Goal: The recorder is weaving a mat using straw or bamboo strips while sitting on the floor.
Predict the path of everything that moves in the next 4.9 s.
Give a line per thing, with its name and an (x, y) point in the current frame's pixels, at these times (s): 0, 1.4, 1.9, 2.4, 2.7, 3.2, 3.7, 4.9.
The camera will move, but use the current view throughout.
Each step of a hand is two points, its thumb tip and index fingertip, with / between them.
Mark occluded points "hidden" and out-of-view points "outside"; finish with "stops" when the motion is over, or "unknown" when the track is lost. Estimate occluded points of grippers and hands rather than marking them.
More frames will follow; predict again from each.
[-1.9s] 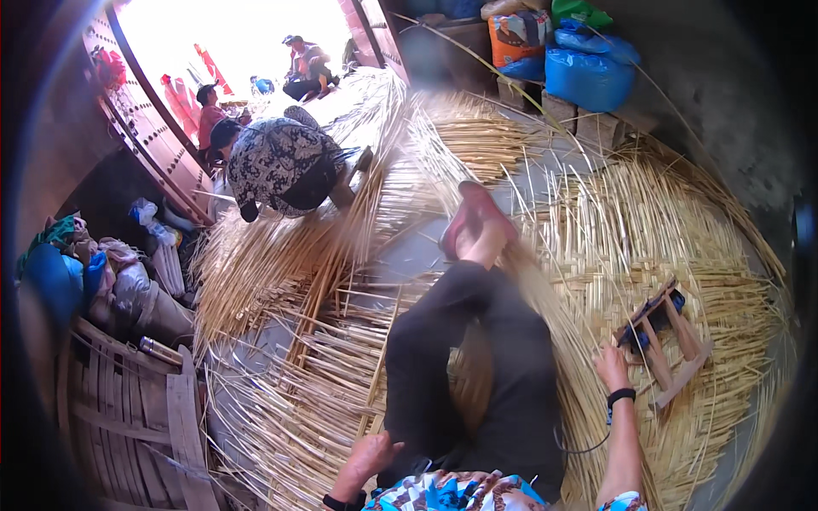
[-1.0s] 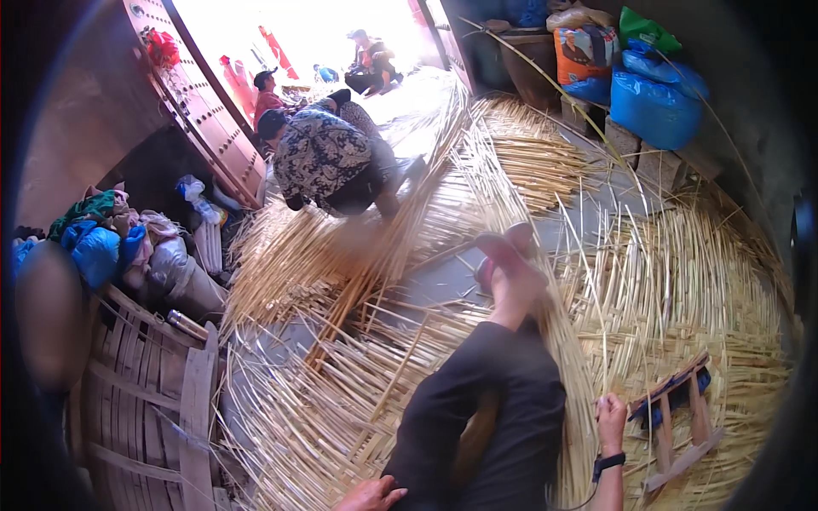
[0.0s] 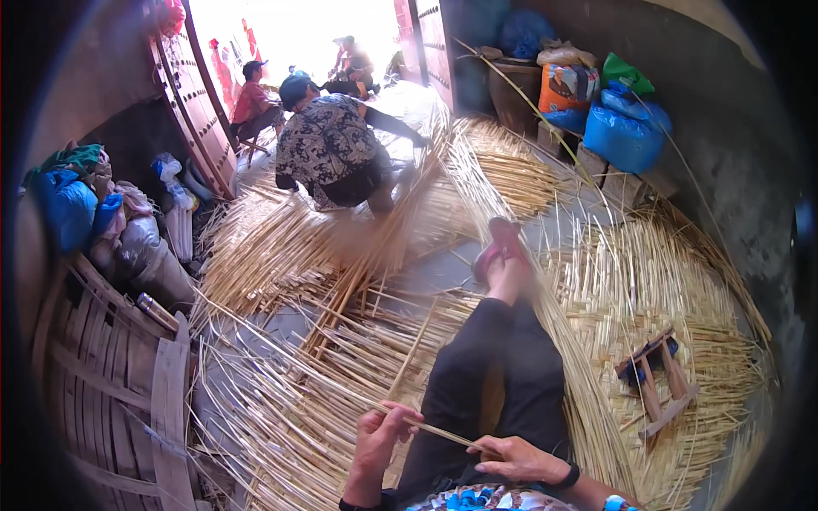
long pale flexible reed strip: (345, 386) (190, 406) (207, 452) (418, 395) (417, 427) (435, 433) (453, 429) (460, 426)
right hand: (480, 468)/(474, 452) (537, 327)/(536, 313) (472, 391)/(464, 370) (510, 351)/(497, 348) (537, 346)/(526, 345) (496, 376)/(486, 383) (486, 390)/(477, 395) (530, 372)/(526, 378)

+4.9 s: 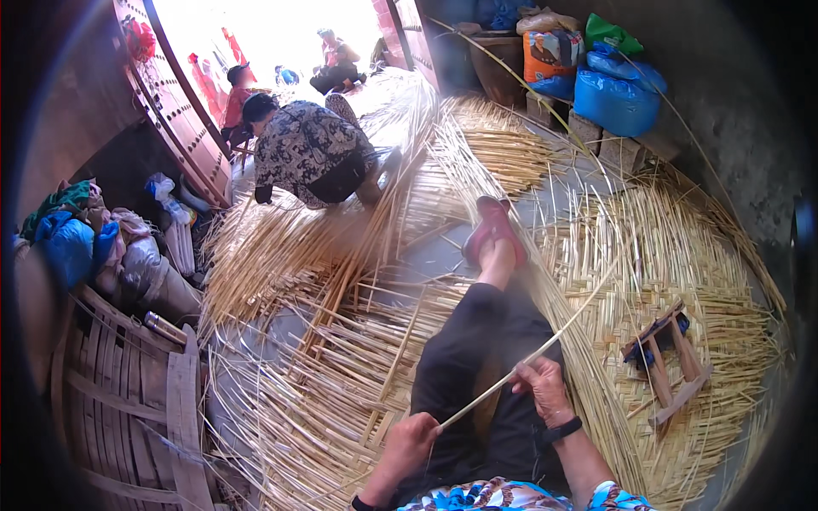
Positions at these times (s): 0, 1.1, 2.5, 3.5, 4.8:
long pale flexible reed strip: (447, 423) (447, 428) (393, 448) (321, 447) (338, 485)
left hand: (438, 427)/(433, 427) (440, 435)/(430, 432) (395, 436)/(386, 423) (342, 456)/(336, 459) (358, 463)/(362, 467)
right hand: (520, 363)/(517, 370) (515, 372)/(513, 372) (422, 416)/(416, 408) (372, 387)/(369, 382) (355, 422)/(363, 427)

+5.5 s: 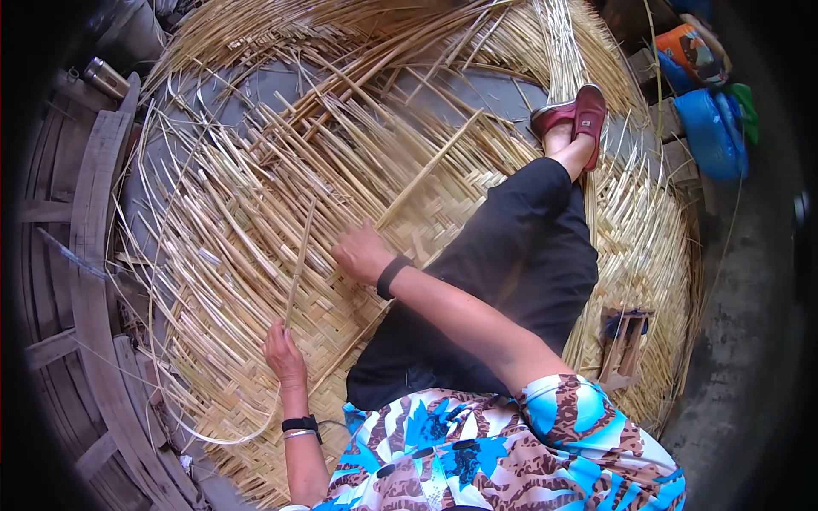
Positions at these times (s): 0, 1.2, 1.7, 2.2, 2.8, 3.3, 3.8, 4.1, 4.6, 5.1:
long pale flexible reed strip: (268, 422) (259, 489) stops
flat golden reed strip: (387, 217) (330, 283) (348, 255) (375, 232) (332, 273) (344, 269) (328, 280) (329, 278) (330, 277) (338, 269)
left hand: (285, 335)/(281, 324) (216, 434)/(219, 434) (203, 430)/(201, 427) (211, 409)/(210, 410) (207, 461)/(213, 462) (209, 417)/(214, 427) (228, 385)/(215, 372) (234, 387)/(222, 374) (245, 395)/(235, 382) (231, 343)/(235, 340)
right hand: (345, 258)/(347, 258) (420, 186)/(425, 183) (395, 199)/(395, 198) (409, 195)/(416, 191) (395, 199)/(400, 192) (425, 190)/(430, 184) (408, 194)/(415, 188) (405, 199)/(412, 192) stops

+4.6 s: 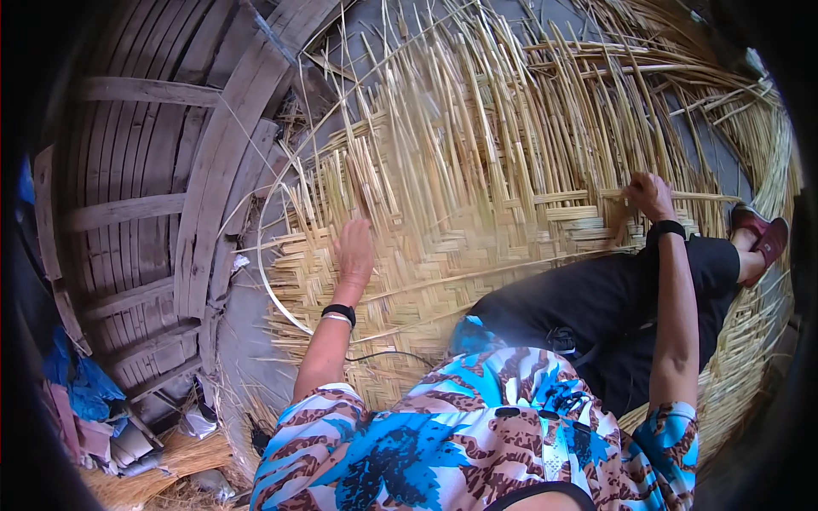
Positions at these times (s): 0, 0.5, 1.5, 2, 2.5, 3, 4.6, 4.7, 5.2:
flat golden reed strip: (524, 201) (538, 199) (584, 208) (574, 196) (551, 199) (496, 203) stops
left hand: (366, 240)/(367, 224) (391, 189)/(395, 190) (431, 207)/(414, 211) (382, 219)/(379, 218) (391, 214)/(385, 210) (392, 222)/(385, 220) (374, 211)/(373, 211) (379, 203)/(378, 200) (373, 239)/(373, 219)
right hand: (627, 189)/(634, 189) (624, 189)/(632, 190) (632, 203)/(634, 204) (607, 188)/(611, 184) (628, 202)/(632, 199) (406, 226)/(398, 215) (399, 224)/(392, 210) (405, 224)/(393, 215) (410, 237)/(403, 228)

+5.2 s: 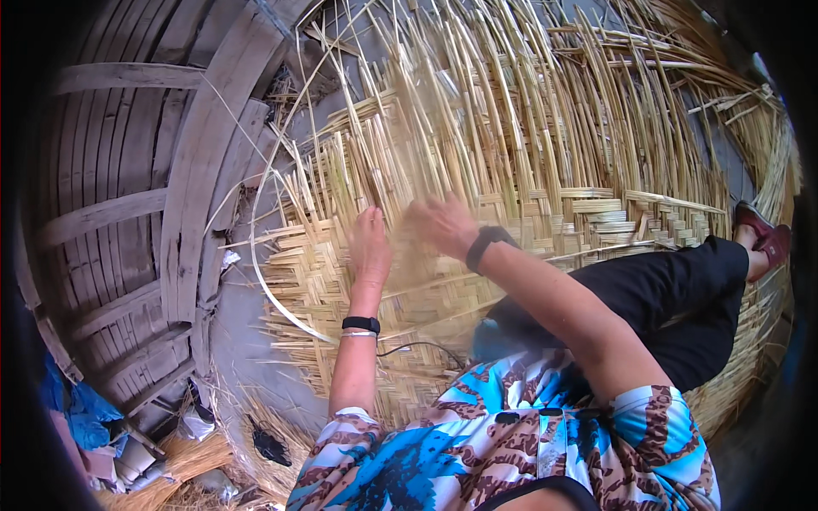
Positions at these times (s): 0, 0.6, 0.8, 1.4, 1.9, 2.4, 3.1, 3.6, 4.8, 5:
left hand: (380, 231)/(379, 209) (348, 234)/(317, 219) (353, 236)/(329, 219) (342, 224)/(314, 239) (353, 229)/(328, 233) (450, 140)/(434, 127) (665, 167)/(658, 155) (684, 209)/(688, 198) (630, 188)/(632, 169) (627, 197)/(629, 168)
right hand: (423, 229)/(415, 219) (540, 226)/(532, 197) (589, 245)/(583, 216) (626, 275)/(628, 243) (635, 271)/(636, 242) (671, 293)/(686, 273) (696, 385)/(705, 375) (685, 385)/(694, 378) (706, 320)/(710, 312) (696, 316)/(697, 314)

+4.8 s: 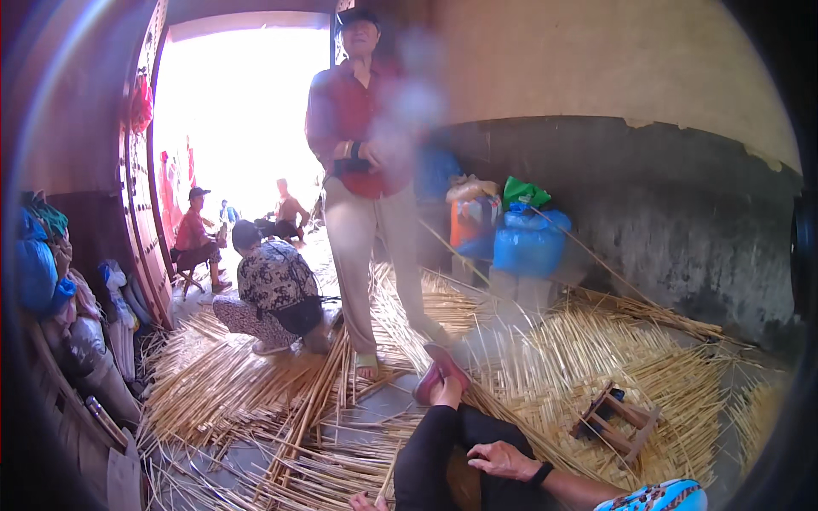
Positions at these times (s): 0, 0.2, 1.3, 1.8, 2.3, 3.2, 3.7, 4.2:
flat golden reed strip: (387, 483) (387, 483) (387, 483) (387, 483) (378, 482) (362, 479) (379, 492) (376, 498)
white cigarette: hidden hidden (455, 474) (497, 287) (457, 270) (446, 369) (442, 383) (485, 375)
left hand: (381, 497)/(367, 491) (382, 505)/(361, 497) outside (451, 375)/(446, 366) outside/(333, 510) (376, 494)/(369, 493) (379, 502)/(375, 504) (371, 502)/(363, 505)
right hand: (471, 460)/(470, 451) (472, 466)/(474, 462) (460, 484)/(465, 478) (509, 304)/(509, 308) (472, 283)/(468, 291) (456, 383)/(450, 390) (453, 399)/(449, 404) (489, 388)/(488, 396)

